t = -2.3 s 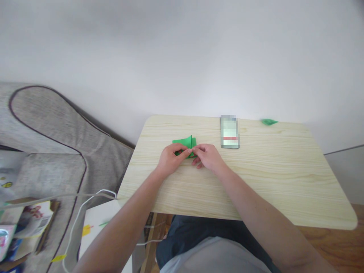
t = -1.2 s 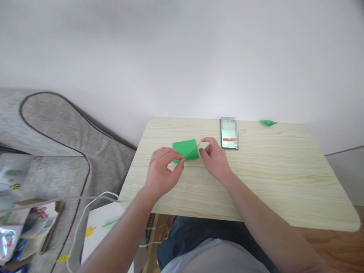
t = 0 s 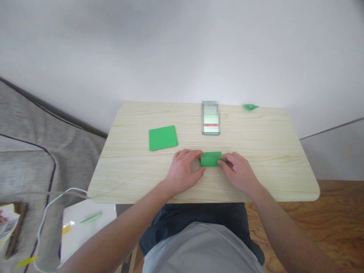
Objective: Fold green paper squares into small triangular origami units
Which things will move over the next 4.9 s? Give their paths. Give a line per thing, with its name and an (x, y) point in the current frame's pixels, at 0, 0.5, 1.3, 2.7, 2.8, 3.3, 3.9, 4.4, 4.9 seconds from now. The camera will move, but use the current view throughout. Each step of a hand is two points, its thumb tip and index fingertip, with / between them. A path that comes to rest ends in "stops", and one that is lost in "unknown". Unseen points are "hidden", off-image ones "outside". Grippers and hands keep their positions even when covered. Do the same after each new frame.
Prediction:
left hand: (202, 168)/(205, 154) (200, 163)/(201, 151) (200, 167)/(206, 163) stops
right hand: (220, 161)/(218, 161) (217, 156)/(219, 159) (215, 158)/(219, 160) (216, 157)/(220, 150) (217, 157)/(220, 150) (217, 157)/(220, 152) stops

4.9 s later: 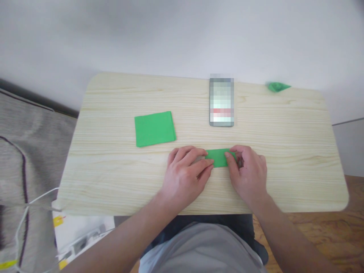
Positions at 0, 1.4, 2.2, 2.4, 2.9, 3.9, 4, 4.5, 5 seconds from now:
green origami paper sheet: (220, 158) (221, 157) (221, 157) (222, 157) (226, 139) (219, 139) (219, 139) (219, 137) (219, 135)
left hand: (211, 166)/(215, 164) (210, 166)/(214, 160) (213, 166)/(215, 162) (214, 162)/(215, 161) (226, 140)/(221, 131) (211, 131)/(215, 130) (209, 132)/(215, 132) (207, 133)/(216, 133) (214, 141)/(217, 124)
right hand: (229, 154)/(231, 152) (240, 161)/(238, 153) (225, 166)/(227, 160) (224, 166)/(225, 159) (228, 143)/(226, 144) (227, 134)/(223, 130) (228, 135)/(225, 131) (227, 133)/(221, 123) (228, 137)/(225, 137)

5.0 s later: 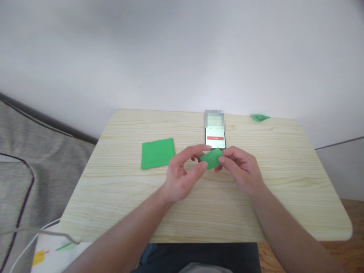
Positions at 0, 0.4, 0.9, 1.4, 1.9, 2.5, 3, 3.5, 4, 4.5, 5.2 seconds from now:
green origami paper sheet: (212, 159) (215, 163) (214, 162) (215, 163) (215, 164) (215, 165) (215, 165) (216, 163) (218, 167) (215, 161) (215, 154)
left hand: (208, 164)/(209, 149) (211, 164)/(208, 163) (209, 162)/(208, 159) (211, 163)/(208, 162) (210, 162)/(208, 161) (210, 162)/(207, 162) (211, 163)/(208, 165) (214, 162)/(209, 169) (216, 164)/(207, 174) (212, 162)/(204, 172) (213, 161)/(204, 168)

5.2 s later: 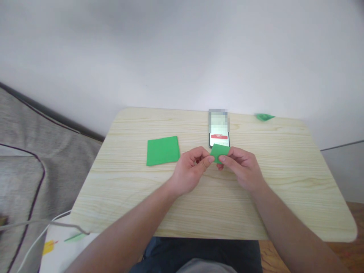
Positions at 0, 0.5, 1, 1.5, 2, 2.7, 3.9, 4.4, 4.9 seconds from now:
green origami paper sheet: (219, 152) (216, 156) (216, 152) (217, 156) (217, 157) (219, 159) (215, 167) (214, 165) (217, 163)
left hand: (217, 159)/(209, 166) (211, 154)/(210, 157) (209, 152)/(208, 155) (212, 157)/(211, 157) (215, 162)/(215, 156) (214, 163)/(215, 156) (211, 163)/(214, 155) (209, 164)/(217, 157) (214, 167)/(218, 152)
right hand: (220, 158)/(220, 163) (221, 158)/(220, 157) (225, 154)/(224, 151) (226, 154)/(224, 153) (225, 155)/(224, 155) (222, 161)/(224, 153) (222, 168)/(219, 159) (217, 164)/(216, 160) (218, 159)/(225, 159)

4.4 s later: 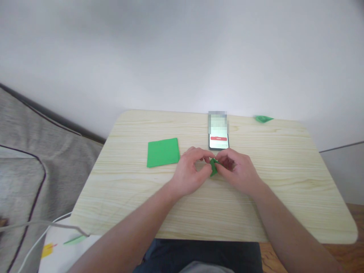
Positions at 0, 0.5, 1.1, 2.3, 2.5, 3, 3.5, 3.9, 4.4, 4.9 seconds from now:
left hand: (209, 166)/(216, 159) (214, 168)/(217, 154) (206, 160)/(212, 160) (206, 180)/(215, 179) (206, 178)/(214, 179) (206, 178)/(214, 180) (206, 178)/(213, 180) (205, 179)/(214, 180) (206, 179)/(214, 182) (208, 181)/(218, 179)
right hand: (217, 166)/(216, 161) (218, 161)/(224, 160) (227, 171)/(217, 168) (225, 182)/(222, 179) (224, 180)/(222, 177) (222, 173)/(224, 173) (221, 173)/(225, 173) stops

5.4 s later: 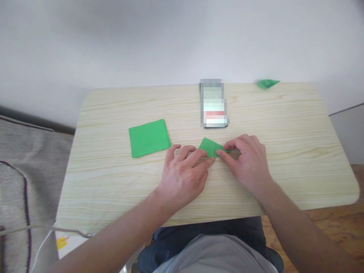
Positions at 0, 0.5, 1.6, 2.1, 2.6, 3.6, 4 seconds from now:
left hand: (206, 167)/(217, 162) (206, 167)/(215, 162) (202, 165)/(213, 162) (208, 165)/(212, 163) (209, 162)/(208, 161) (209, 159)/(207, 158) (206, 158)/(208, 158)
right hand: (219, 151)/(226, 150) (224, 152)/(226, 149) (219, 159)/(219, 149) (221, 161)/(215, 159) (222, 163)/(217, 161) (217, 162)/(218, 163) (217, 162)/(214, 156)

